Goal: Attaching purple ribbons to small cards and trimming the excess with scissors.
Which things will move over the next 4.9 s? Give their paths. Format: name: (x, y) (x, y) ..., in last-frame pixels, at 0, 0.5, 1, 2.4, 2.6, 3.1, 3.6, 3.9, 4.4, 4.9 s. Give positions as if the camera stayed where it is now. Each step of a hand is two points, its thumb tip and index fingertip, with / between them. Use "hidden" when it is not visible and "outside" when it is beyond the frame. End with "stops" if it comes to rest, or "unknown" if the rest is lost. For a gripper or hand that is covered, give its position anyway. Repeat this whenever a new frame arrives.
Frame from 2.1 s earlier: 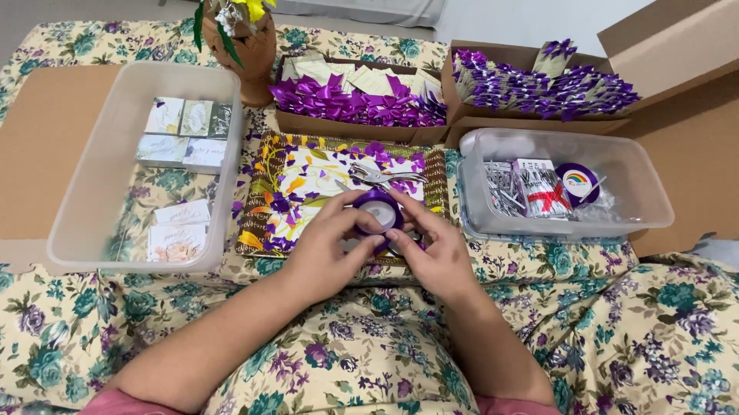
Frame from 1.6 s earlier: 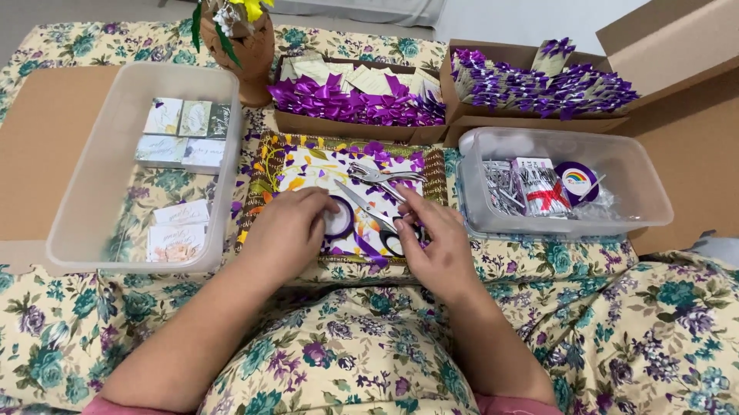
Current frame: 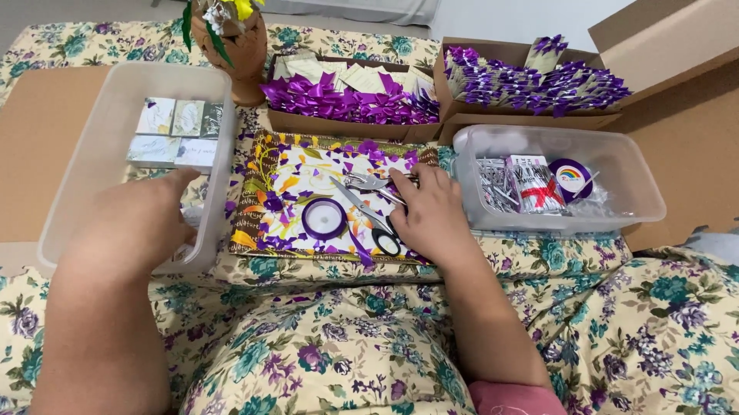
metal hole punch: (379, 186) (375, 185) (403, 186) (386, 199) (383, 203) (384, 205) (386, 207) (386, 207) (390, 194) (353, 192)
small white printed card: hidden (193, 198) (325, 210) (345, 189) (347, 192) (348, 194) (351, 196) (351, 197) (339, 193) (366, 285)
left hand: (179, 241)/(188, 176) (183, 217)/(194, 178) (315, 203)/(314, 172) (343, 188)/(344, 187) (347, 196)/(350, 193) (346, 199)/(346, 196) (345, 198)/(346, 197) (346, 198)/(347, 198) (337, 193)/(332, 189) (362, 286)/(378, 278)
right hand: (398, 209)/(395, 171) (390, 200)/(394, 173) (389, 202)/(391, 190) (409, 204)/(404, 189) (405, 207)/(403, 198) (399, 211)/(407, 212) (400, 212)/(408, 216) (402, 212)/(412, 218) (401, 212)/(411, 189) (355, 201)/(353, 180)

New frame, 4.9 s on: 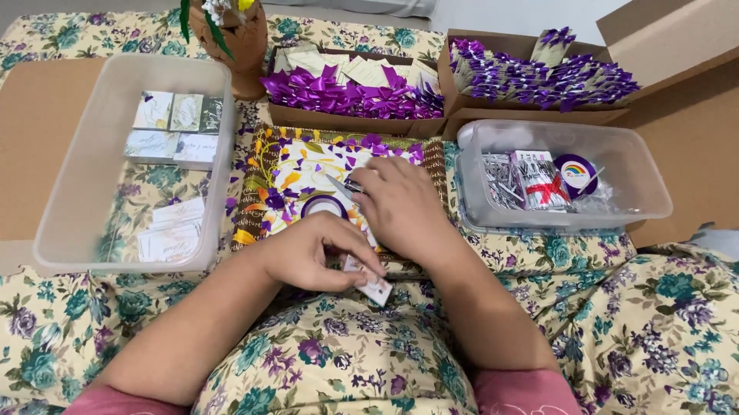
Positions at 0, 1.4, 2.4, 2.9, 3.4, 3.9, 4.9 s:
small white printed card: (368, 281) (355, 187) (357, 194) (355, 196) (350, 202) (349, 203) (353, 209)
short purple ribbon piece: hidden (377, 144) (350, 170) (347, 172) (352, 180) stops
left hand: (364, 281)/(381, 274) (342, 196)/(339, 177) (343, 195)/(338, 180) (344, 197)/(339, 180) (344, 186)/(341, 182) (343, 184)/(340, 184) (347, 194)/(345, 191)
right hand: (358, 196)/(356, 175) (383, 143)/(387, 126) (368, 169)/(359, 158) (367, 179)/(363, 169) (369, 182)/(363, 169) (371, 185)/(364, 165) (363, 190)/(364, 170)

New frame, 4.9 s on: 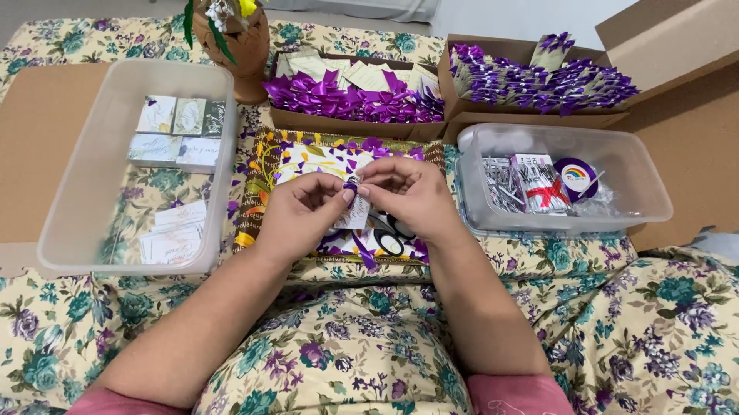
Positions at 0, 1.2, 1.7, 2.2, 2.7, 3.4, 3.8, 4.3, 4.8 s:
short purple ribbon piece: (351, 187) (349, 188) (352, 186) (364, 200) (359, 197) (351, 189) stops
right hand: (364, 192)/(365, 172) (360, 196)/(360, 187) (364, 194)/(362, 183) (368, 190)/(364, 172) (370, 188)/(388, 169) (368, 198)/(362, 190) (373, 190)/(364, 193) (371, 190)/(365, 191) (365, 200)/(358, 202)

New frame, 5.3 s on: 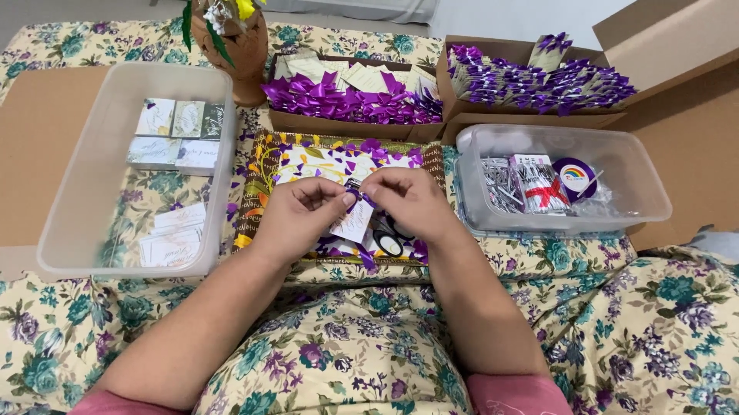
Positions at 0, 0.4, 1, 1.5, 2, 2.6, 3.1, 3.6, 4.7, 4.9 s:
small white printed card: (352, 221) (355, 222) (357, 221) (357, 220) (356, 223) (354, 224) (359, 221) (366, 210) (403, 87) (406, 82)
short purple ribbon piece: (358, 196) (354, 197) (356, 194) (356, 195) (355, 198) (354, 202) (361, 198) (370, 191) (417, 79) (417, 81)
left hand: (347, 203)/(348, 198) (350, 205)/(350, 200) (350, 202)/(351, 190) (343, 198)/(348, 197) (347, 201)/(351, 202) (345, 206)/(348, 204) (350, 201)/(356, 200) (347, 215)/(354, 210) stops
right hand: (374, 192)/(363, 196) (367, 202)/(360, 198) (367, 208)/(360, 201) (370, 206)/(360, 200) (371, 212)/(361, 208) (374, 216)/(362, 209) (375, 206)/(368, 202) (385, 195)/(382, 189) (435, 86)/(417, 70) (419, 70)/(415, 58)

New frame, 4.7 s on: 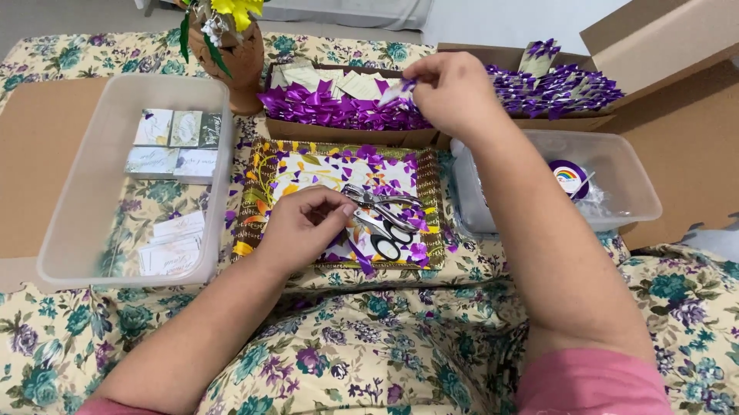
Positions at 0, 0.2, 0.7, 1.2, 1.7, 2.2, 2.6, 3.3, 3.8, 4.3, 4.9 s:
purple ribbon spool: hidden hidden hidden (322, 227) (322, 227) (328, 226) (328, 233) (337, 242) (331, 243) stops
short purple ribbon piece: (408, 85) (408, 88) (408, 94) (409, 101) stops
left hand: (347, 213)/(353, 212) (347, 212)/(353, 214) (347, 213)/(351, 216) (312, 189)/(326, 175) (314, 187)/(325, 170) (351, 230)/(359, 204) (341, 200)/(349, 207) (348, 220)/(352, 223) (350, 218)/(355, 220) (354, 214)/(348, 193) (346, 212)/(347, 179)
right hand: (426, 92)/(408, 77) (410, 77)/(406, 65) (397, 113)/(407, 103) (420, 87)/(415, 75) (352, 240)/(358, 234) (378, 192)/(366, 195) (384, 188)/(376, 181) (365, 205)/(362, 197) (373, 199)/(374, 193) (385, 185)/(387, 181) (379, 189)/(380, 182)

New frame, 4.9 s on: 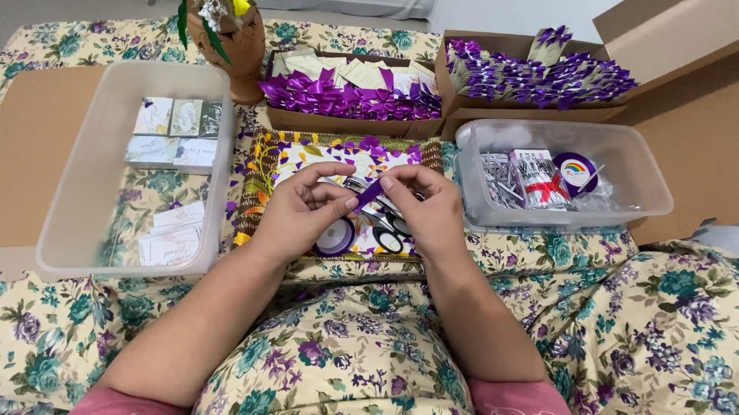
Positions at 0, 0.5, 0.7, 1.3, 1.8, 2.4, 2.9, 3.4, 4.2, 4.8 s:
purple ribbon spool: (333, 235) (333, 235) (333, 235) (333, 235) (333, 232) (336, 233) (338, 235) (339, 235) (347, 235) (344, 223)
black-handled scissors: (380, 222) (380, 222) (380, 222) (380, 222) (377, 217) (401, 212) (398, 226) (387, 227) (384, 227) (391, 222)
left hand: (349, 205)/(351, 171) (351, 202)/(354, 171) (354, 206)/(355, 171) (353, 214)/(365, 211) (332, 183)/(337, 168) (338, 191)/(340, 167) (344, 204)/(348, 175) (347, 215)/(355, 184) (345, 220)/(357, 190) (349, 214)/(356, 184)
right hand: (383, 182)/(384, 175) (382, 182)/(384, 182) (387, 181)/(386, 183) (385, 182)/(386, 183) (396, 239)/(393, 214) (428, 240)/(418, 208) (415, 266)/(406, 226) (414, 262)/(394, 226) (412, 259)/(387, 224) (414, 251)/(394, 217)

